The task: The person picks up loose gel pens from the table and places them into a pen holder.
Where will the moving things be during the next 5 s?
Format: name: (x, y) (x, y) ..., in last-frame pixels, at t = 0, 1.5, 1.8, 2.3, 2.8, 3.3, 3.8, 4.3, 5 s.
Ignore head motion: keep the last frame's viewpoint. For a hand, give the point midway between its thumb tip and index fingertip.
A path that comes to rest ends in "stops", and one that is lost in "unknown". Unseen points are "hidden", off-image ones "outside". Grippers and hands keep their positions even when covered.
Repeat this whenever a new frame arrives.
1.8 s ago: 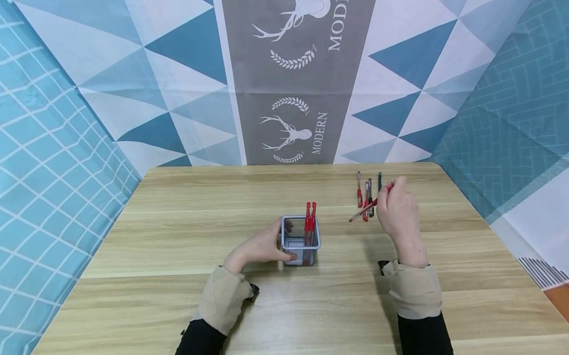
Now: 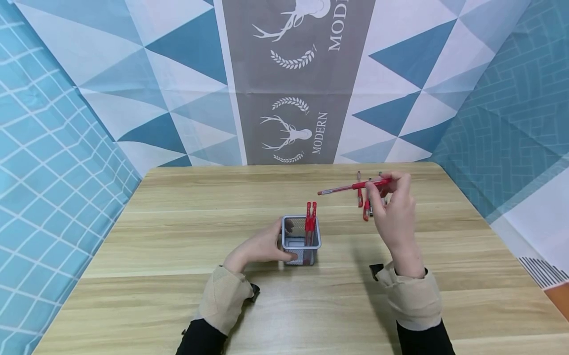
red gel pen: (355, 186) (310, 220) (308, 222) (310, 225) stops
right hand: (373, 180) (307, 206) (303, 209) (298, 214) (297, 216) (298, 213) (298, 211) (300, 208) (363, 194)

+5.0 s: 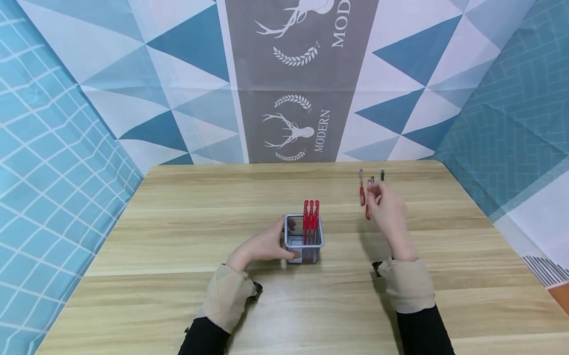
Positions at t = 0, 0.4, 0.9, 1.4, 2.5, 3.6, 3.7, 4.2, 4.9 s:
black gel pen: (389, 204) (389, 204) (389, 204) (390, 201) (387, 204) (396, 202) (395, 204) (395, 198) (383, 192)
right hand: (366, 192) (381, 209) (376, 221) (382, 227) (381, 230) (398, 200) (399, 198) (401, 190) (387, 183)

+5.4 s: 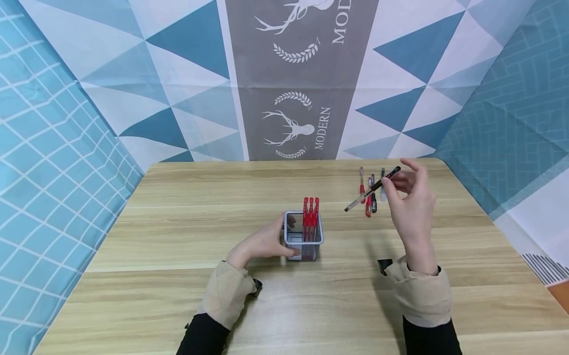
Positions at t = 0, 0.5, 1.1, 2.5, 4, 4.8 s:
black gel pen: (373, 188) (356, 193) (312, 215) (300, 221) stops
right hand: (390, 169) (372, 172) (315, 195) (294, 211) (300, 201) (351, 184)

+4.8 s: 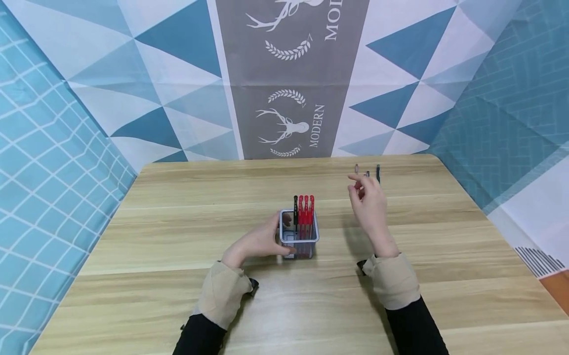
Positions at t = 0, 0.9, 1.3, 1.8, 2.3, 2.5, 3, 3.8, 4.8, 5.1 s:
black gel pen: (367, 189) (367, 189) (367, 189) (371, 193) (372, 194) (371, 195) (370, 201) (371, 205) (382, 198) (387, 203)
right hand: (345, 182) (356, 202) (354, 212) (356, 214) (360, 220) (361, 221) (365, 222) (373, 223) (395, 193) (398, 184)

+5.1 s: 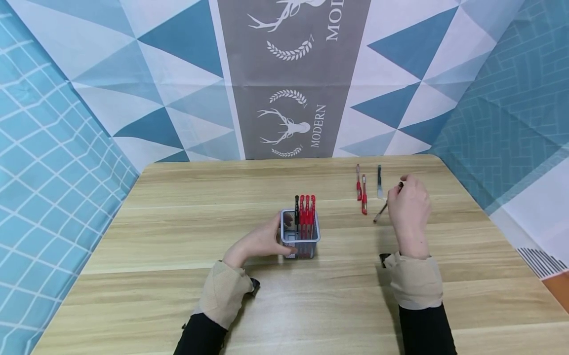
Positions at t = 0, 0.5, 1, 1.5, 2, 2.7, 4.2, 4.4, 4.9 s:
black gel pen: (389, 202) (384, 192) (366, 191) (349, 194) (303, 219) (292, 223) (292, 216) stops
right hand: (400, 184) (398, 172) (386, 171) (365, 177) (310, 201) (283, 217) (288, 207) stops

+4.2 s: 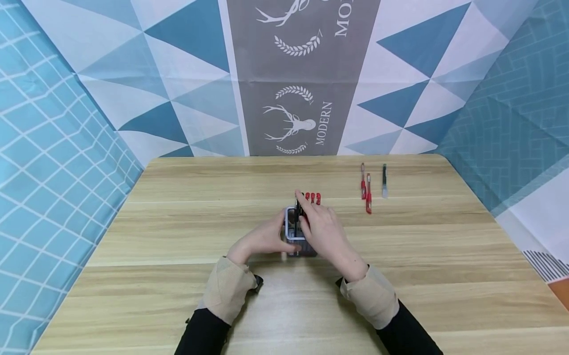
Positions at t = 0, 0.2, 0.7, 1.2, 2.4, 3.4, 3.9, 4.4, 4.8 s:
red gel pen: (369, 193) (369, 193) (369, 193) (369, 193) (369, 193) (367, 191) (371, 189) (376, 178) (379, 173)
right hand: (294, 204) (294, 205) (297, 201) (308, 192) (368, 197) (368, 211) (372, 204) (380, 187) (384, 168)

